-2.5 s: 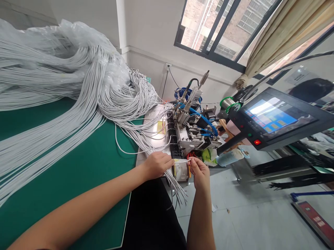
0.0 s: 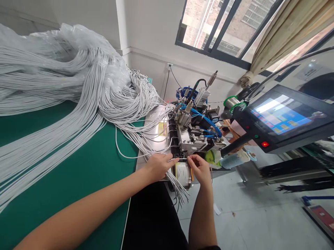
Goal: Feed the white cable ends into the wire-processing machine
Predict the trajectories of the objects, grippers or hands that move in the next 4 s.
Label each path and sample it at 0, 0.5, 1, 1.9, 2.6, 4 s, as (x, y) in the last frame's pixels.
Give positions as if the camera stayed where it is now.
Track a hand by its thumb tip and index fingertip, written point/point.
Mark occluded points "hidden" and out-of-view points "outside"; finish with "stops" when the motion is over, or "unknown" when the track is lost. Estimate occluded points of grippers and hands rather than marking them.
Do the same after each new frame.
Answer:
bundle of white cables: (174, 181) (174, 179) (174, 176) (173, 176) (175, 172) (157, 165)
white cable: (182, 158) (181, 157) (180, 155) (179, 155) (174, 151) (174, 151)
left hand: (165, 167)/(177, 159) (165, 167)/(177, 157) (165, 166)/(176, 156) (165, 166)/(173, 155) (168, 154)/(165, 153) (141, 152)/(145, 154)
right hand: (188, 158)/(188, 161) (187, 155)/(187, 159) (186, 155)/(187, 160) (189, 158)/(190, 164) (197, 166)/(196, 171) (235, 192)/(232, 195)

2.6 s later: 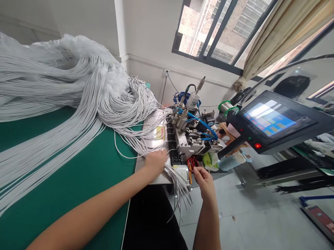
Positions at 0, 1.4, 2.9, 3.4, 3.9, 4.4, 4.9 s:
bundle of white cables: (173, 175) (156, 169) (170, 181) (169, 181) (169, 179) (169, 180) (169, 184)
white cable: hidden hidden (179, 162) (177, 160) (176, 158) (175, 157) (171, 150)
left hand: (166, 157)/(163, 156) (140, 156)/(144, 158) (166, 163)/(165, 167) (163, 164)/(172, 160) (162, 165)/(170, 159) (160, 165)/(167, 159) (160, 165)/(172, 161)
right hand: (195, 168)/(194, 173) (232, 193)/(229, 197) (193, 160)/(187, 158) (187, 160)/(185, 162) (185, 158)/(187, 163) (194, 164)/(192, 169) (183, 201)/(179, 197)

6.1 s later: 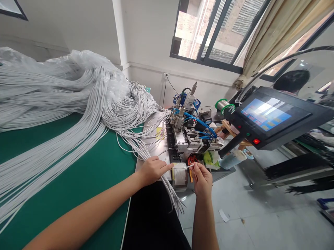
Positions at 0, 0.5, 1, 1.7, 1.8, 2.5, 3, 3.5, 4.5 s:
bundle of white cables: (168, 186) (169, 181) (169, 179) (168, 179) (169, 178) (168, 178) (168, 179) (165, 181) (176, 203)
white cable: (183, 169) (178, 160) (175, 157) (175, 157) (175, 157) (176, 157) (170, 148) (170, 148) hidden
left hand: (166, 168)/(173, 165) (160, 163)/(171, 159) (161, 163)/(169, 157) (162, 163)/(169, 157) (162, 163)/(169, 157) (161, 163)/(168, 157) (162, 162)/(169, 157) (168, 173)/(165, 172) (179, 184)/(182, 184)
right hand: (196, 165)/(191, 165) (186, 161)/(185, 163) (183, 156)/(184, 160) (183, 155)/(184, 160) (183, 155)/(184, 160) (184, 156)/(185, 162) (185, 179)/(184, 171) (167, 189)/(165, 175) (180, 197)/(180, 210)

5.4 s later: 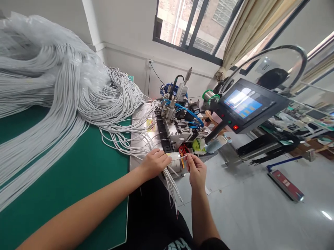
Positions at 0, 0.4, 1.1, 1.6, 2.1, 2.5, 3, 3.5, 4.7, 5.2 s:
bundle of white cables: (169, 178) (168, 168) (170, 165) (169, 165) (168, 169) (167, 172) (169, 172) (169, 169) (170, 167) (168, 171)
white cable: (180, 158) (173, 151) (170, 146) (170, 147) (164, 139) (164, 139) (164, 139) (164, 139) (164, 139) hidden
white cable: hidden hidden hidden hidden (173, 155) (173, 157) (176, 155) (174, 150) (170, 147) (164, 140)
left hand: (170, 160)/(168, 161) (165, 151)/(167, 151) (162, 149)/(166, 147) (160, 148)/(161, 151) (161, 149)/(167, 145) (161, 151)/(169, 147) (164, 153)/(171, 151) (163, 152)/(169, 150) (160, 150)/(163, 150) (162, 152)/(170, 149)
right hand: (189, 156)/(185, 156) (184, 148)/(180, 149) (175, 145)/(178, 150) (178, 146)/(179, 152) (182, 159)/(181, 157) (180, 160)/(178, 160) (184, 153)/(183, 155) (181, 146)/(179, 149) (176, 146)/(177, 152) (180, 170)/(179, 171)

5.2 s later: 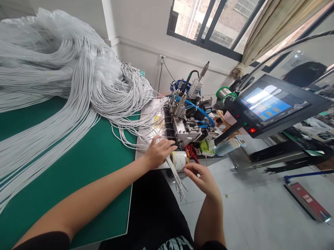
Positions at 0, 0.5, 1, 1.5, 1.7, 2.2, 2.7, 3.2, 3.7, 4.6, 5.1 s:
bundle of white cables: (173, 170) (172, 175) (172, 176) (172, 181) (173, 179) (172, 171) (172, 167) (172, 166) (172, 166) (171, 168) (172, 172)
white cable: hidden hidden (175, 179) (189, 167) (188, 163) (184, 152) (179, 147) (176, 145) (176, 146) (170, 137) (170, 137)
white cable: hidden hidden hidden hidden hidden hidden hidden hidden hidden (176, 171) (184, 158)
left hand: (168, 150)/(177, 148) (170, 153)/(176, 152) (173, 159)/(178, 159) (176, 167)/(184, 163) (176, 166)/(183, 162) (173, 153)/(178, 151) (169, 148)/(175, 147) (167, 149)/(173, 145) (165, 150)/(171, 147) (167, 150)/(176, 147) (173, 157)/(178, 155)
right hand: (186, 170)/(184, 171) (182, 190)/(179, 187) (179, 184)/(178, 188) (196, 169)/(196, 171) (196, 163)/(195, 163) (195, 152)/(191, 151) (185, 147)/(185, 148) (182, 145)/(184, 150) (184, 146)/(185, 151) (184, 181)/(183, 181) (194, 156)/(193, 160)

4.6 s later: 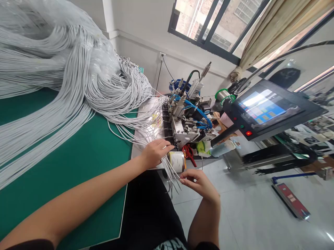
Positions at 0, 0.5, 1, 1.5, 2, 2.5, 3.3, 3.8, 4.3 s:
bundle of white cables: (169, 168) (169, 173) (169, 167) (169, 165) (169, 165) (168, 164) (168, 173) (167, 176) (168, 182)
white cable: (175, 172) (183, 159) (178, 148) (175, 144) (176, 145) (169, 137) stops
left hand: (165, 150)/(174, 147) (171, 158)/(176, 155) (163, 150)/(174, 147) (162, 148)/(172, 145) (162, 148)/(170, 146) (162, 148)/(169, 144) (168, 155)/(176, 154) (171, 159)/(178, 158) (176, 173)/(179, 164)
right hand: (181, 182)/(180, 182) (192, 157)/(190, 161) (186, 147)/(184, 150) (180, 145)/(182, 150) (180, 146)/(182, 150) (192, 152)/(190, 158) (186, 178)/(183, 169) (190, 175)/(192, 180) (200, 160)/(197, 159)

